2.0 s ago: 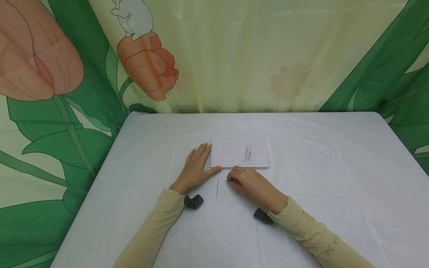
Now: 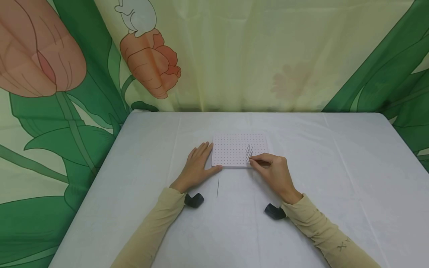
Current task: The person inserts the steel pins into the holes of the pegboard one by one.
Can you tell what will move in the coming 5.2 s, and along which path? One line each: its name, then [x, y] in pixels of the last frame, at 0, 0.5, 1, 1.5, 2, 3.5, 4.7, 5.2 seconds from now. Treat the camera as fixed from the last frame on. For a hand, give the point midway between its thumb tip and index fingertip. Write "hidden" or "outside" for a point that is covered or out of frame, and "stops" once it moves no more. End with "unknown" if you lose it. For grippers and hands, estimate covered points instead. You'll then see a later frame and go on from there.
thin steel pin: [218, 188] [218, 188] [218, 188] [218, 188] [218, 188] [219, 192] [224, 183] [229, 182]
right hand: [252, 162] [251, 164] [251, 163] [251, 167] [239, 173] [223, 192] [228, 185] [232, 184]

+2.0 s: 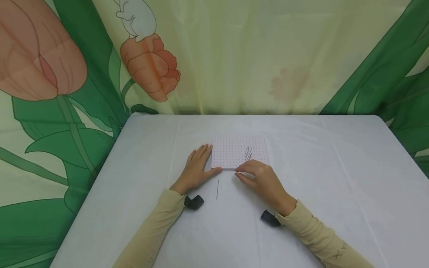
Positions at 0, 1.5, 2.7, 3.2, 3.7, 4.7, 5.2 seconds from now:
thin steel pin: [217, 190] [218, 194] [223, 185] [228, 183] [236, 179] [253, 166] [254, 163]
right hand: [238, 175] [222, 194] [227, 187] [231, 186] [238, 182] [256, 168] [257, 165]

